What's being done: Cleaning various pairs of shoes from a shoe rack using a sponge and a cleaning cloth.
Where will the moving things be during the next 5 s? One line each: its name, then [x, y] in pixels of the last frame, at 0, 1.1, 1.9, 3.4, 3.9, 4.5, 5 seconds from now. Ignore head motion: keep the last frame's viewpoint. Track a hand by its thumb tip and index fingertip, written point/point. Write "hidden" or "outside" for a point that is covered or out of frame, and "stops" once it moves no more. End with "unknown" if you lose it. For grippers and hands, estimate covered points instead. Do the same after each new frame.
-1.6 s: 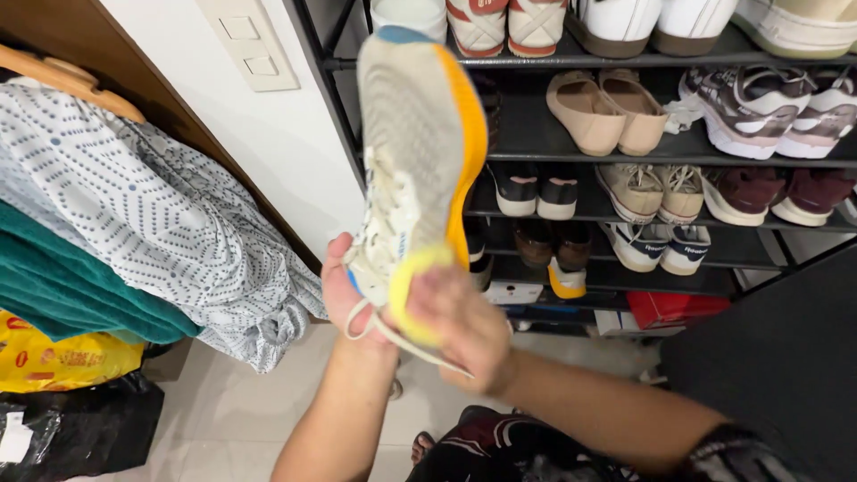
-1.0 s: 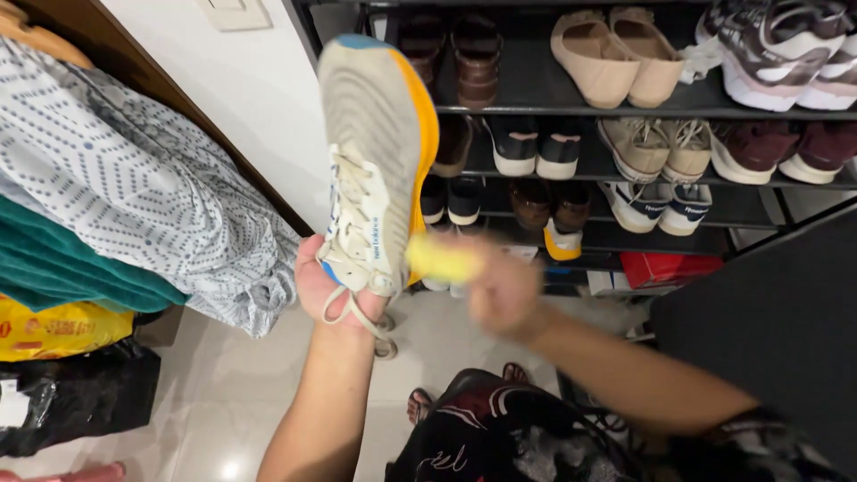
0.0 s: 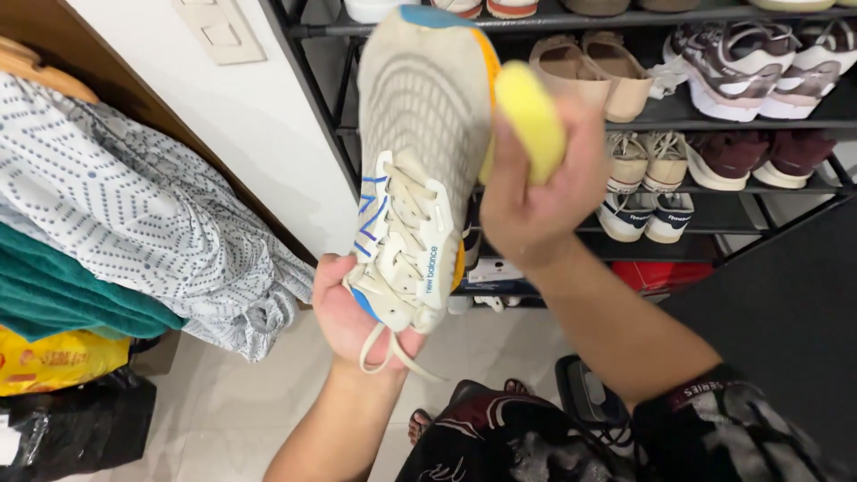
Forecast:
grey sneaker with orange sole: [418, 167] [419, 144] [398, 147] [495, 41] [477, 59] [419, 149] [262, 308]
round yellow sponge: [529, 120] [510, 184] hidden [569, 160] [526, 220] [473, 213] outside
left hand: [342, 258]/[402, 196] [352, 240]/[405, 185] [343, 225]/[379, 183] [424, 126]/[467, 73] [416, 140]/[458, 90] [329, 189]/[379, 153] [298, 323]/[283, 335]
right hand: [507, 123]/[527, 119] [501, 184]/[512, 176] [451, 142]/[418, 139] [586, 186]/[545, 175] [542, 223]/[512, 212] [484, 219]/[479, 202] outside

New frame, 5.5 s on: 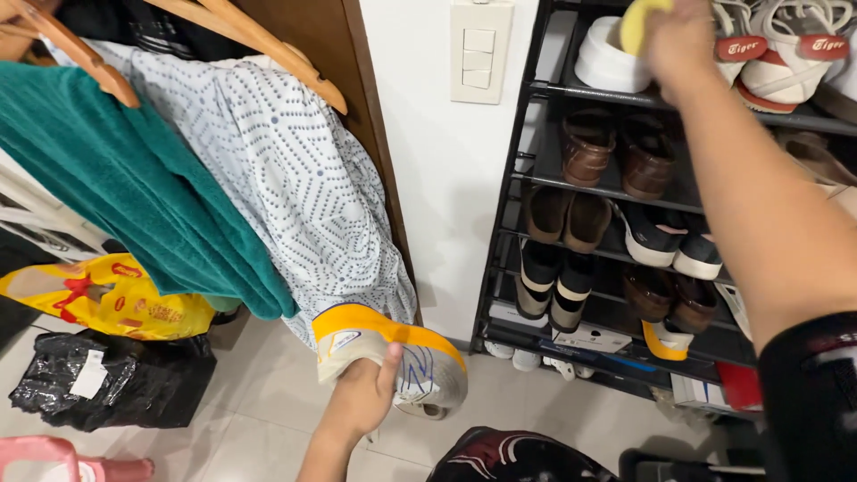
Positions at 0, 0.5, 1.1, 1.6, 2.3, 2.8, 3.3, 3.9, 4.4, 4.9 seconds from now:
grey sneaker with orange sole: [391, 356] [348, 341] [483, 292] [504, 247] [584, 240] [583, 215] [607, 214] [564, 251] [545, 267] [561, 260]
round yellow sponge: [643, 23] [635, 24] [592, 203] [581, 278] [655, 304] [639, 265] [589, 273] [645, 285] [613, 259] [669, 282]
left hand: [399, 347]/[396, 358] [384, 356]/[364, 369] [469, 334]/[469, 329] [573, 337]/[571, 330] [558, 290]/[586, 276] [637, 341]/[638, 327] [627, 343]/[640, 316] [613, 318]/[609, 305] [615, 330]/[608, 324] [615, 318]/[610, 329]
right hand: [653, 13]/[646, 14] [639, 22]/[634, 15] [584, 199]/[597, 182] [593, 268]/[557, 261] [685, 301]/[649, 292] [641, 289]/[649, 265] [611, 310]/[583, 259] [640, 289]/[637, 259] [610, 272]/[622, 237] [658, 289]/[679, 264]

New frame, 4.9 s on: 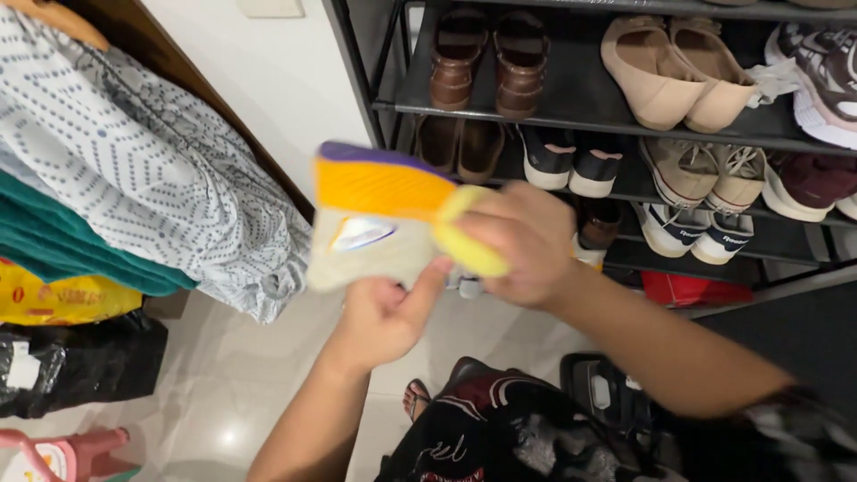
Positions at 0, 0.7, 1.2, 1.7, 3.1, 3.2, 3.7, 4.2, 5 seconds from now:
grey sneaker with orange sole: [382, 217] [380, 223] [395, 236] [405, 226] [379, 202] [394, 215] [356, 181] [397, 206] [448, 242]
round yellow sponge: [467, 232] [546, 251] [509, 214] [408, 179] [440, 234] [418, 179] [417, 199] [486, 318] [446, 171]
left hand: [441, 271]/[441, 283] [338, 214]/[365, 214] [349, 218]/[369, 214] [364, 197]/[422, 174] [442, 301]/[445, 285] [456, 306]/[459, 289] [426, 274]/[426, 264] [432, 296]/[436, 290] [468, 339]/[476, 335]
right hand: [467, 239]/[467, 214] [537, 245]/[542, 233] [518, 222]/[510, 197] [422, 222]/[390, 187] [473, 247]/[438, 216] [450, 197]/[417, 175] [456, 218]/[419, 195] [519, 280]/[470, 266] [458, 183]/[461, 176]

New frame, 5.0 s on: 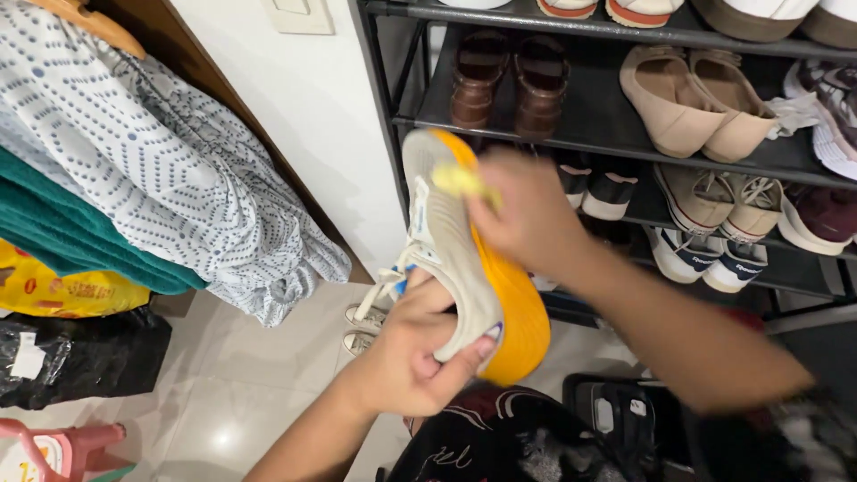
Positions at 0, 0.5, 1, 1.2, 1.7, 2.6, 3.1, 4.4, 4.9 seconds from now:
grey sneaker with orange sole: [466, 257] [417, 229] [476, 192] [434, 205] [458, 212] [452, 237] [386, 257] [346, 253] [321, 250]
round yellow sponge: [465, 185] [488, 307] [453, 273] [474, 274] [486, 272] [587, 120] [465, 166] [418, 169] [342, 256]
left hand: [482, 356]/[490, 353] [450, 286]/[452, 283] [413, 215]/[464, 206] [365, 190]/[423, 164] [403, 189]/[450, 173] [484, 283]/[481, 253] [454, 291]/[460, 281] [399, 292]/[403, 294] [390, 295]/[402, 269]
right hand: [476, 197]/[479, 191] [496, 302]/[476, 291] [460, 246]/[452, 230] [487, 300]/[456, 279] [498, 289]/[470, 278] [608, 132]/[596, 125] [491, 199]/[468, 166] [431, 195]/[413, 180] [459, 177]/[454, 156]

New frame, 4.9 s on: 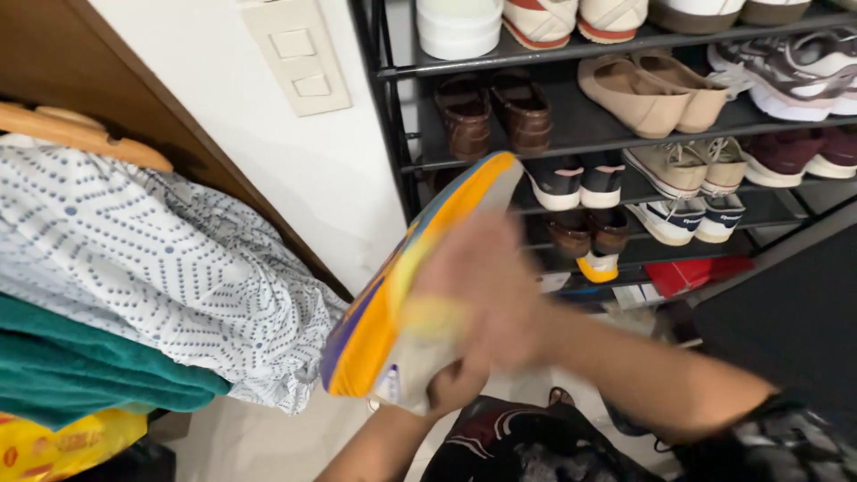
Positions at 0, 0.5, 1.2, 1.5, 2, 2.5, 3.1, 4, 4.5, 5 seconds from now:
grey sneaker with orange sole: [402, 288] [479, 206] [520, 147] [508, 155] [464, 200] [495, 132] [461, 165] [463, 136] [503, 141] [485, 205]
round yellow sponge: [422, 288] [562, 131] [568, 213] [513, 257] [612, 139] outside [519, 128] [567, 84] [636, 15] [576, 60]
left hand: [483, 310]/[488, 282] [436, 268]/[475, 215] [429, 226]/[511, 165] [417, 243]/[479, 188] [396, 262]/[419, 209] [413, 243]/[450, 166] [408, 254]/[452, 182] [401, 243]/[447, 166] [438, 238]/[489, 167] [440, 277]/[454, 204]
right hand: [516, 181]/[506, 163] [547, 174]/[531, 148] [614, 224]/[574, 184] [562, 242]/[524, 217] [642, 132]/[609, 117] [763, 35]/outside [553, 186]/[517, 148] [578, 158]/[563, 131] [673, 80]/[698, 7] [604, 111]/[582, 82]

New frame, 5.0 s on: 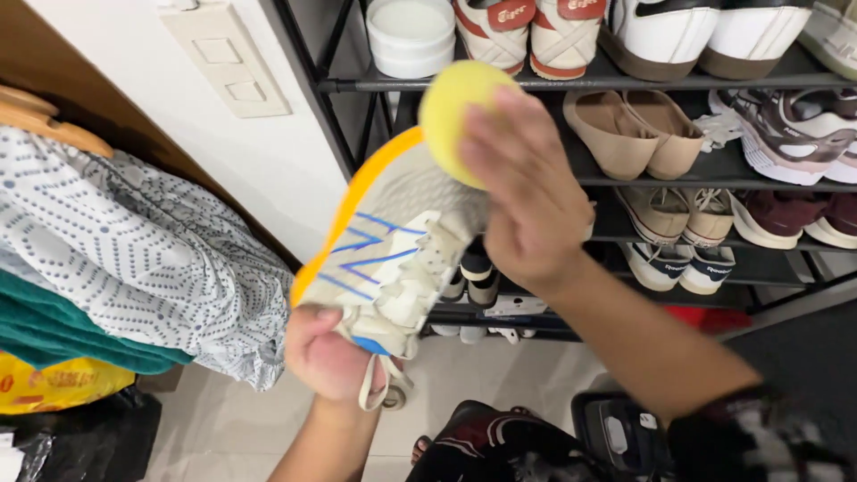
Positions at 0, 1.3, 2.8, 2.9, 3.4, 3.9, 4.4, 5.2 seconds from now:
grey sneaker with orange sole: [395, 241] [395, 200] [301, 215] [325, 205] [343, 220] [269, 239] [301, 266] [421, 284]
round yellow sponge: [463, 120] [458, 186] hidden hidden [434, 240] [213, 333] [454, 278] [535, 173]
left hand: [329, 305]/[368, 235] [338, 270]/[382, 217] [255, 267]/[293, 220] [256, 276]/[297, 221] [272, 318]/[281, 254] [201, 309]/[244, 281] [316, 314]/[331, 293] [382, 329]/[396, 322]
right hand: [496, 172]/[461, 143] [462, 195]/[467, 192] [388, 268]/[359, 262] [372, 296]/[349, 282] [454, 242]/[459, 226] [252, 340]/[223, 331] [466, 258]/[474, 266] [552, 170]/[560, 159]

